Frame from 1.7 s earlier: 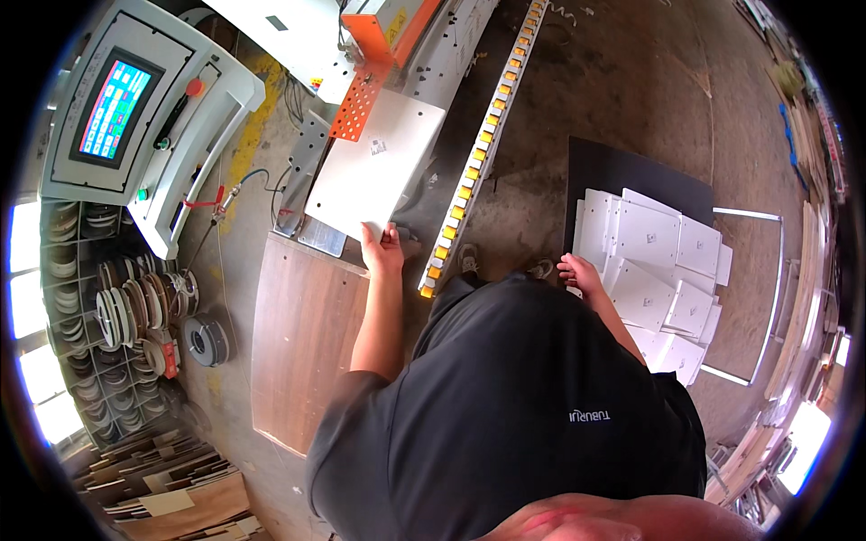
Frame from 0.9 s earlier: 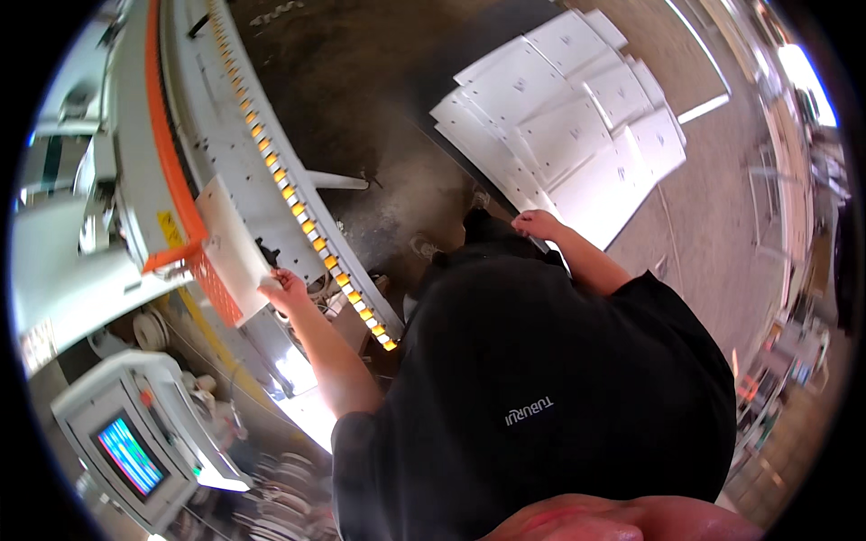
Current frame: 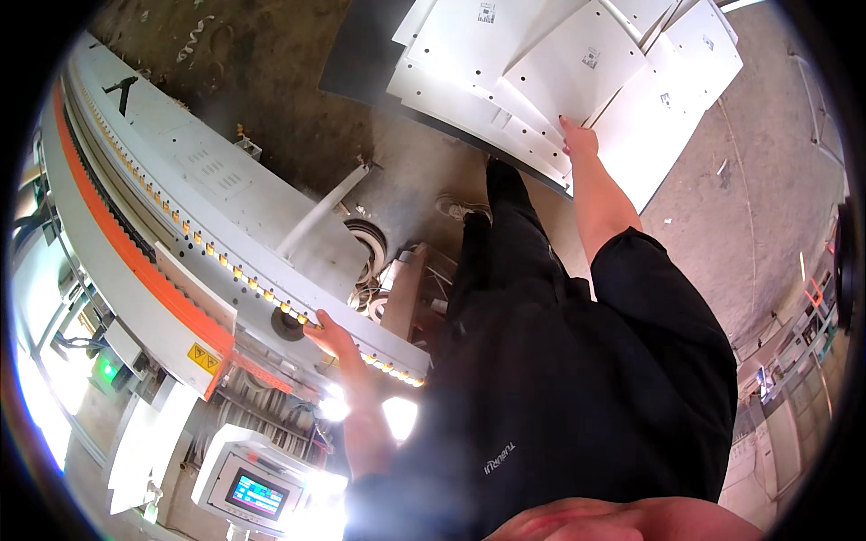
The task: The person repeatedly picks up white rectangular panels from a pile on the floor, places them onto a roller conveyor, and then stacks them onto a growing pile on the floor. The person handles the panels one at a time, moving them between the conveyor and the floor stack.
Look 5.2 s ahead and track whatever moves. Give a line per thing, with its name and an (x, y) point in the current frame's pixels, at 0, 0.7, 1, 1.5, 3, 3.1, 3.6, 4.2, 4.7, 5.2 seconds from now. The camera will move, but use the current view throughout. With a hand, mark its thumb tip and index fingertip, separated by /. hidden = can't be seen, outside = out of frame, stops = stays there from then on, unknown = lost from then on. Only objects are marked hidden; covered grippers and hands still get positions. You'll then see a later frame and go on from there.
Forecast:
white drilled panel: (575, 70) (555, 108) (578, 112) (450, 242) (292, 371) (284, 364) (247, 334) (204, 300) stops
white drilled panel: (474, 30) (474, 30) (474, 30) (474, 30) (474, 30) (474, 30) (474, 30) (474, 30) (479, 35) (486, 63)
left hand: (318, 310)/(309, 319) (321, 311)/(310, 320) (321, 306)/(311, 314) (357, 303)/(378, 277) (340, 371)/(335, 358) (330, 365)/(325, 352) (293, 327)/(299, 311) (317, 302)/(302, 312) stops
right hand: (560, 120)/(572, 133) (540, 151)/(542, 153) (567, 146)/(571, 151) (562, 217)/(540, 202) (495, 236)/(488, 216) (504, 238)/(499, 218) (531, 220)/(535, 208) (495, 106)/(509, 111) (490, 87)/(509, 100) (498, 116)/(505, 118)

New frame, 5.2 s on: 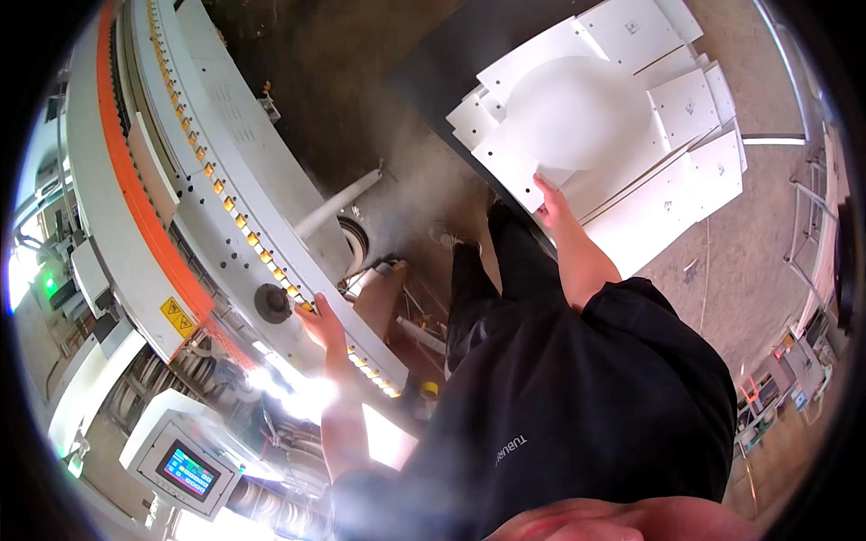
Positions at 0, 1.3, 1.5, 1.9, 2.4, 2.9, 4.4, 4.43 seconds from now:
white drilled panel: (552, 133) (332, 409) (298, 411) (279, 407) (253, 390) (234, 319) hidden hidden
white drilled panel: (717, 169) (717, 169) (717, 169) (717, 169) (717, 169) (717, 169) (702, 179) (701, 178)
left hand: (319, 295)/(299, 302) (355, 368)/(355, 350) (343, 372)/(343, 358) (330, 372)/(330, 362) (299, 360)/(300, 347) (269, 313)/(271, 303) (484, 310)/(475, 305) (482, 310)/(473, 305)
right hand: (535, 176)/(537, 178) (467, 297)/(456, 281) (460, 291)/(448, 276) (487, 272)/(481, 254) (520, 272)/(519, 255) (552, 294)/(556, 283) (692, 205)/(688, 217) (692, 206)/(688, 219)

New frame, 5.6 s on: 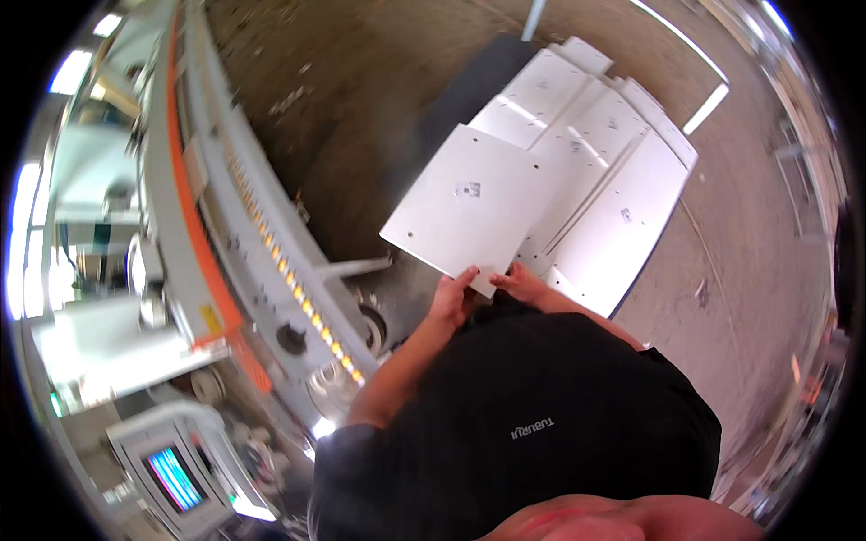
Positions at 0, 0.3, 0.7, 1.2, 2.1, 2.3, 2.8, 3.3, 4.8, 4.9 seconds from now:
white drilled panel: (468, 203) (368, 270) (314, 358) (299, 366) (251, 283) stops
white drilled panel: (609, 122) (609, 122) (609, 122) (609, 122) (609, 122) (609, 122) (609, 122) (605, 133) (535, 217) (524, 216)
left hand: (474, 267)/(477, 259) (396, 330)/(394, 311) (353, 396)/(347, 380) (331, 401)/(333, 390) (297, 328)/(309, 322) (328, 316)/(317, 317) (334, 334)/(300, 330) (322, 350)/(290, 344) (337, 326)/(311, 331) (338, 326)/(310, 332)
right hand: (487, 277)/(485, 270) (465, 300)/(472, 296) (471, 313)/(478, 307) (487, 306)/(493, 298) (538, 308)/(545, 309) (539, 299)/(544, 306) (575, 211)/(583, 209) (602, 167)/(611, 163) (522, 261)/(521, 265) (512, 258)/(511, 259)

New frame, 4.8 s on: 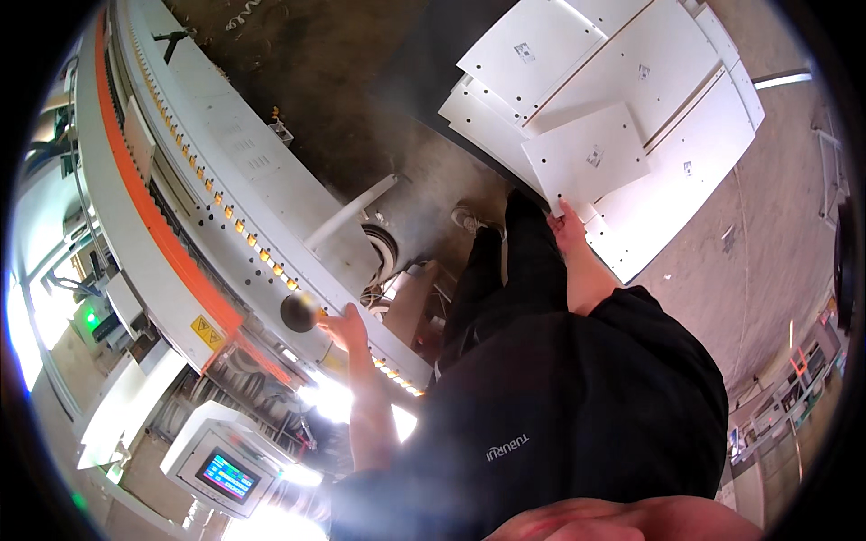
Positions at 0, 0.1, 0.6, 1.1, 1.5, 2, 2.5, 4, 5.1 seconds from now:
white drilled panel: (587, 158) (579, 165) (436, 207) (310, 327) (308, 354) (282, 334) (253, 294) (253, 294) hidden
white drilled panel: (528, 54) (528, 54) (528, 54) (528, 54) (528, 54) (528, 54) (528, 54) (472, 87) (315, 348)
left hand: (347, 306)/(318, 314) (348, 307)/(317, 316) (443, 282)/(451, 261) (356, 357)/(354, 343) (346, 368)/(347, 359) (313, 355)/(317, 344) (295, 307)/(310, 292) (322, 288)/(298, 295) (363, 368)/(363, 355)
right hand: (562, 202)/(559, 203) (555, 206)/(551, 204) (468, 269)/(461, 247) (468, 280)/(474, 267) (487, 261)/(494, 249) (513, 243)/(521, 237) (535, 216)/(541, 215) (502, 129)/(491, 135) (463, 263)/(472, 256)

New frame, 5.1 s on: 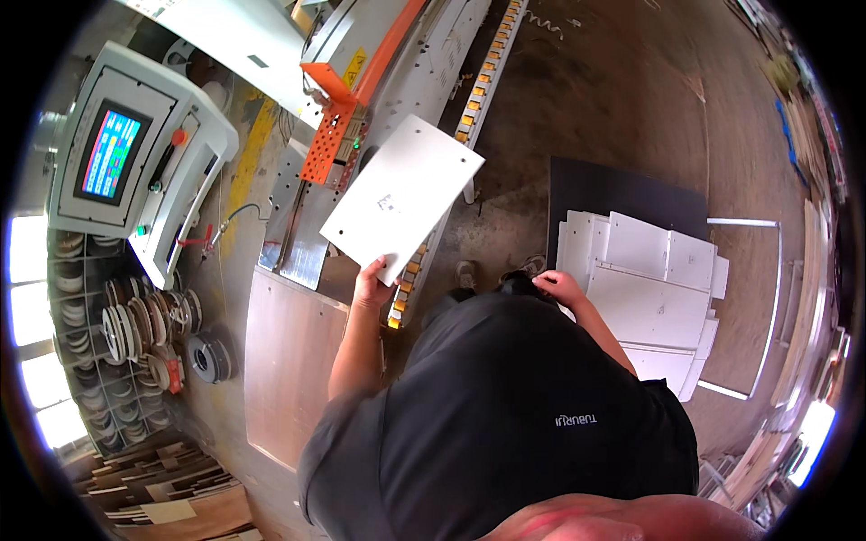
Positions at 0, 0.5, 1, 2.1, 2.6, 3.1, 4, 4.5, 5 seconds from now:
white drilled panel: (401, 197) (341, 195) (353, 156) (438, 51) (438, 51) (438, 51) (438, 51) hidden hidden
white drilled panel: (690, 260) (690, 260) (690, 260) (690, 260) (688, 262) (660, 256) (600, 207) (535, 223) (464, 211)
left hand: (382, 257)/(388, 250) (327, 250)/(335, 246) (335, 208)/(343, 204) (419, 189)/(393, 173) (424, 189)/(394, 176) (424, 192)/(398, 178) (516, 197)/(527, 203) (468, 254)/(476, 253) (407, 264)/(414, 255)
right hand: (536, 281)/(537, 284) (541, 283)/(543, 284) (555, 294)/(556, 297) (649, 279)/(642, 276) (659, 285)/(655, 284) (628, 273)/(619, 269) (616, 279)/(624, 266) (614, 262)/(602, 241) (560, 227)/(553, 207)

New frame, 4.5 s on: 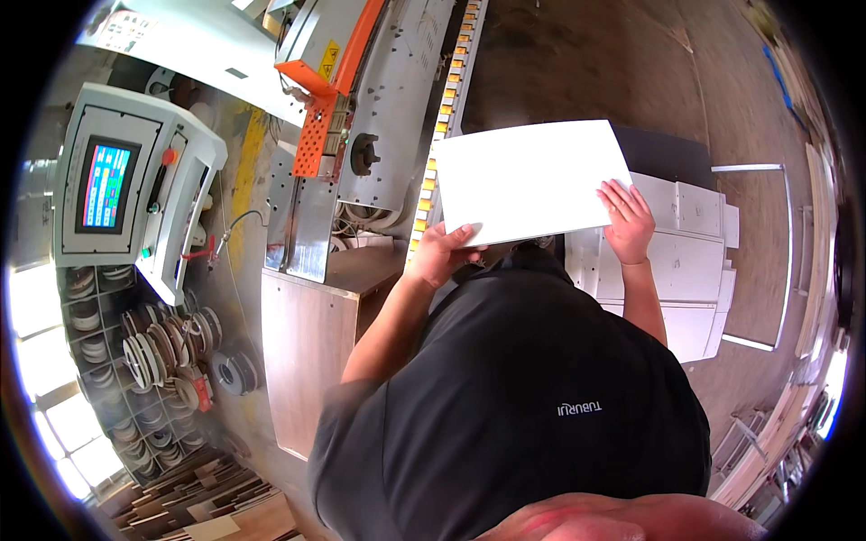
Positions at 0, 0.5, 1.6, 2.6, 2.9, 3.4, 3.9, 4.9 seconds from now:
white drilled panel: (530, 181) (457, 180) (346, 152) (388, 38) stops
white drilled panel: (698, 210) (698, 210) (698, 210) (698, 210) (698, 210) (693, 211) (639, 197) (627, 153)
left hand: (467, 223)/(476, 221) (408, 242)/(415, 232) (339, 203)/(347, 198) (428, 157)/(406, 146) (417, 165)/(388, 152) (429, 162)/(396, 152) (429, 162)/(397, 152) (499, 161)/(481, 131)
right hand: (618, 213)/(602, 192) (557, 183)/(546, 164) (567, 248)/(570, 236) (610, 253)/(611, 253) (647, 225)/(655, 228) (661, 217)/(676, 220) (602, 211)/(610, 215) (614, 189)/(605, 190)

